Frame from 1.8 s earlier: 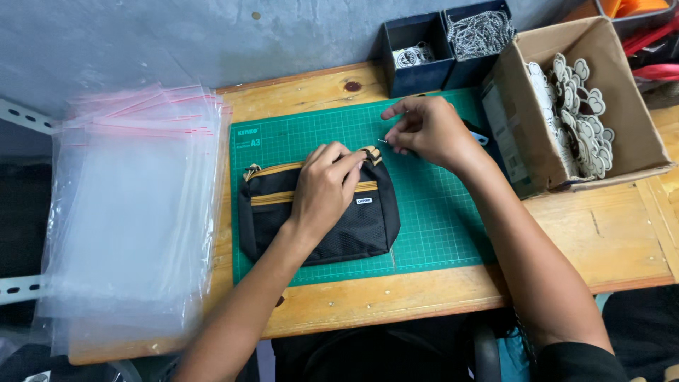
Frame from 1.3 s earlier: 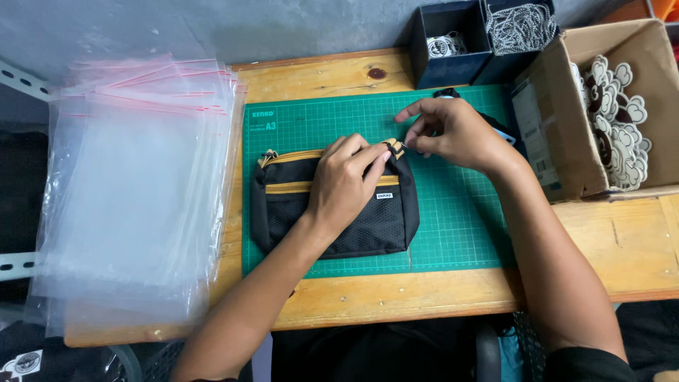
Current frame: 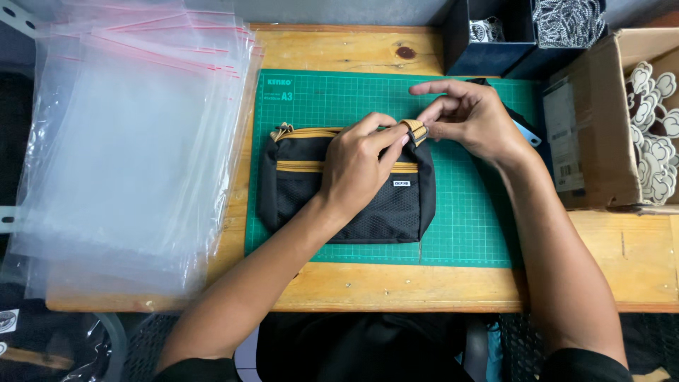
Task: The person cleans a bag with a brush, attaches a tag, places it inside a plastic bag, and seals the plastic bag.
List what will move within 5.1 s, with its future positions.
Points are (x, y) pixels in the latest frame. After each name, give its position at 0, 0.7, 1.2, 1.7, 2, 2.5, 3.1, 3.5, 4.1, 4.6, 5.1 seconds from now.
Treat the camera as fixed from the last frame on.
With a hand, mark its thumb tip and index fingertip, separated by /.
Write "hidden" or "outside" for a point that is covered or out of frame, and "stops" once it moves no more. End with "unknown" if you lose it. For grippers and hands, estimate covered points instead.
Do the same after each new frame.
skull and crossbones tag: hidden hidden hidden hidden hidden hidden hidden hidden outside (477, 128) (465, 118)
small metal ball chain: (425, 127) (419, 137) (430, 146) (432, 155) (423, 153) (433, 155) (452, 166) (457, 170) (447, 158) (442, 144) (437, 137)
left hand: (403, 137)/(411, 132) (405, 142)/(397, 144) (425, 166)/(421, 167) (423, 159)/(425, 162) (421, 153)/(422, 158) (423, 158)/(438, 132) (451, 169)/(462, 165) (454, 173)/(465, 167) (444, 163)/(456, 158) (431, 151)/(441, 143) (435, 145)/(441, 137)
right hand: (419, 133)/(413, 89) (424, 135)/(418, 101) (444, 146)/(441, 140) (432, 168)/(436, 154) (419, 167)/(424, 160) (444, 160)/(438, 159) (606, 131)/(608, 136) outside/(674, 166) outside (510, 121)/(495, 94) (481, 118)/(483, 86)

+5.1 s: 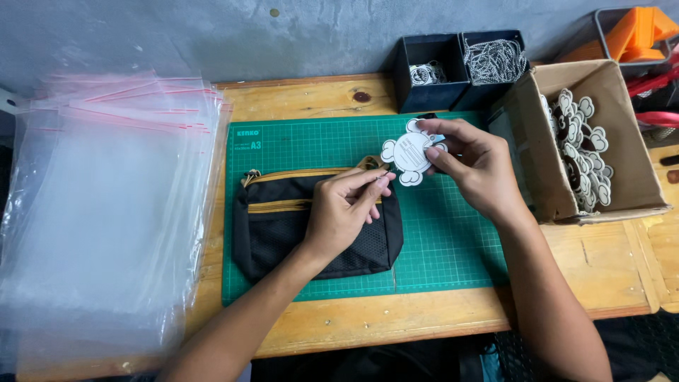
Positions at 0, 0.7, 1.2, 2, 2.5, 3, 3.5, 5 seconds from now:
skull and crossbones tag: (413, 152) (423, 165) (437, 172) (418, 184) (417, 186) (413, 192) stops
right hand: (426, 151)/(424, 123) (424, 155)/(429, 154) (433, 155)/(437, 157) (413, 166)/(405, 154) (410, 170)/(403, 160) (403, 175)/(396, 165) (401, 184)/(399, 172) (403, 171)/(402, 159)

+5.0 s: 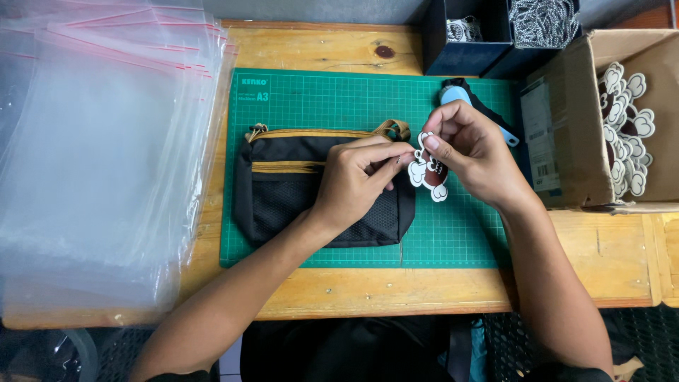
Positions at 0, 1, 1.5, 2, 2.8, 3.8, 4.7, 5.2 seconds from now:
skull and crossbones tag: (432, 169) (434, 169) (430, 171) (421, 171) (435, 182) (435, 182) (437, 181) (426, 172)
small metal ball chain: (417, 151) (415, 148) (413, 149) (408, 148) (404, 149) (414, 157) (405, 158) (412, 153)
right hand: (426, 140)/(426, 127) (423, 141)/(418, 133) (422, 150)/(418, 146) (412, 146)/(415, 145) (430, 156)/(429, 144) (425, 153)/(425, 150) (436, 164)/(431, 125) (420, 152)/(418, 138)

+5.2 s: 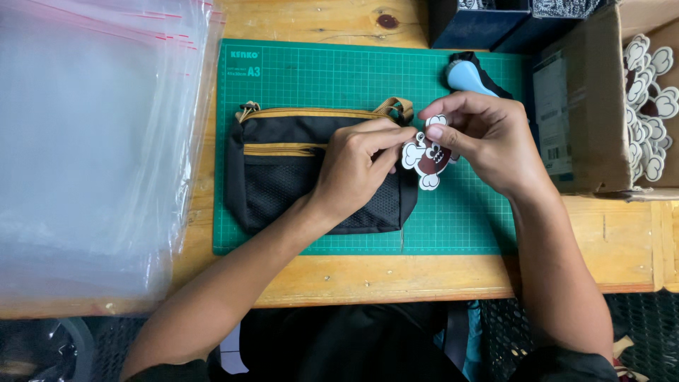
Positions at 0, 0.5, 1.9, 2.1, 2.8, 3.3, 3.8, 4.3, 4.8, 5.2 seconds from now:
skull and crossbones tag: (431, 155) (429, 155) (409, 159) (410, 159) (416, 154) (414, 148) (418, 149) (402, 158) stops
small metal ball chain: (417, 134) (414, 131) (403, 138) (405, 136) (415, 126) (418, 121) (414, 125) (406, 130) stops
left hand: (406, 140)/(421, 131) (401, 139)/(415, 132) (400, 139)/(412, 131) (405, 138)/(411, 136) (420, 137)/(406, 133) (412, 119)/(412, 127) (412, 121)/(407, 133) (410, 119)/(399, 131) stops
right hand: (426, 133)/(424, 117) (422, 133)/(421, 126) (399, 144)/(406, 137) (401, 136)/(407, 134) (423, 120)/(426, 127) (427, 117)/(423, 126) (414, 120)/(417, 97) (410, 130)/(413, 134) (415, 127)/(417, 124) (408, 128)/(414, 125)

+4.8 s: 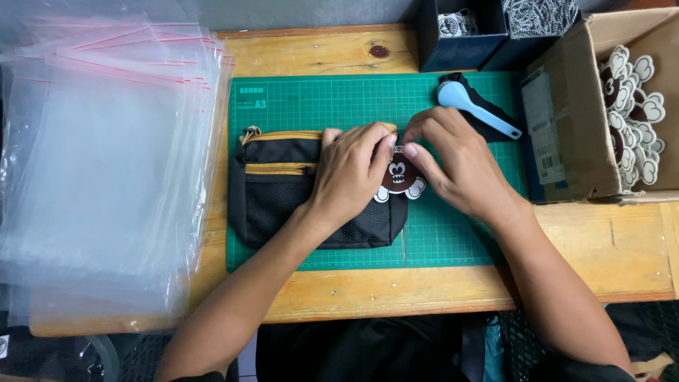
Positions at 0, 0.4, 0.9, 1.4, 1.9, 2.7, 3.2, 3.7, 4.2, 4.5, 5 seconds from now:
left hand: (398, 139)/(390, 150) (397, 138)/(389, 151) (397, 138)/(388, 150) (398, 138)/(388, 151) (399, 138)/(391, 151) (394, 142)/(398, 152) (391, 154)/(385, 155) (387, 153)/(386, 155) (388, 148)/(387, 151) (384, 149)/(390, 151) (382, 151)/(390, 149)
right hand: (405, 146)/(409, 143) (400, 147)/(405, 144) (397, 151)/(400, 145) (401, 149)/(402, 148) (405, 146)/(407, 144) (406, 142)/(408, 146) (393, 154)/(401, 155) (391, 153)/(392, 152) (393, 145)/(396, 143) (388, 153)/(394, 139) (389, 146)/(399, 119)

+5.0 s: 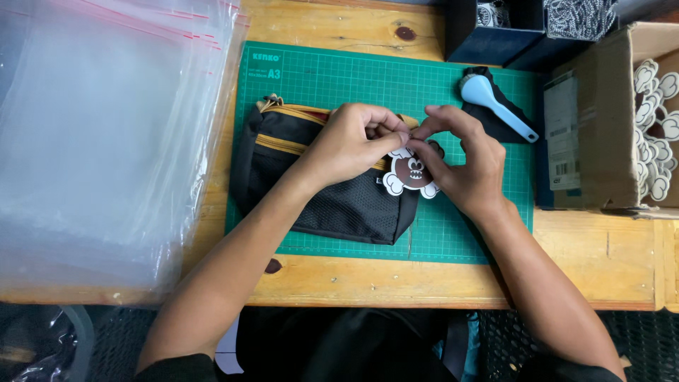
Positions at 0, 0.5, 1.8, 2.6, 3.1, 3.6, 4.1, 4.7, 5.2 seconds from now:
skull and crossbones tag: (414, 169) (415, 167) (417, 172) (409, 168) (412, 168) (419, 168) (417, 169) (378, 180) (395, 178)
small metal ball chain: (410, 137) (409, 137) (414, 141) (411, 135) (411, 133) (415, 137) (425, 136) (395, 163) (411, 161)
left hand: (403, 140)/(411, 138) (405, 135)/(409, 139) (408, 143)/(417, 131) (405, 134)/(410, 129) (406, 122)/(409, 118) (411, 130)/(410, 125) (359, 177)/(369, 121) (358, 160)/(362, 133) (373, 163)/(376, 147)
right hand: (411, 135)/(429, 107) (409, 137)/(417, 134) (411, 139)/(422, 142) (406, 142)/(414, 137) (410, 143)/(417, 143) (415, 141)/(420, 140) (433, 152)/(434, 131) (409, 186)/(401, 171) (420, 163)/(416, 153)

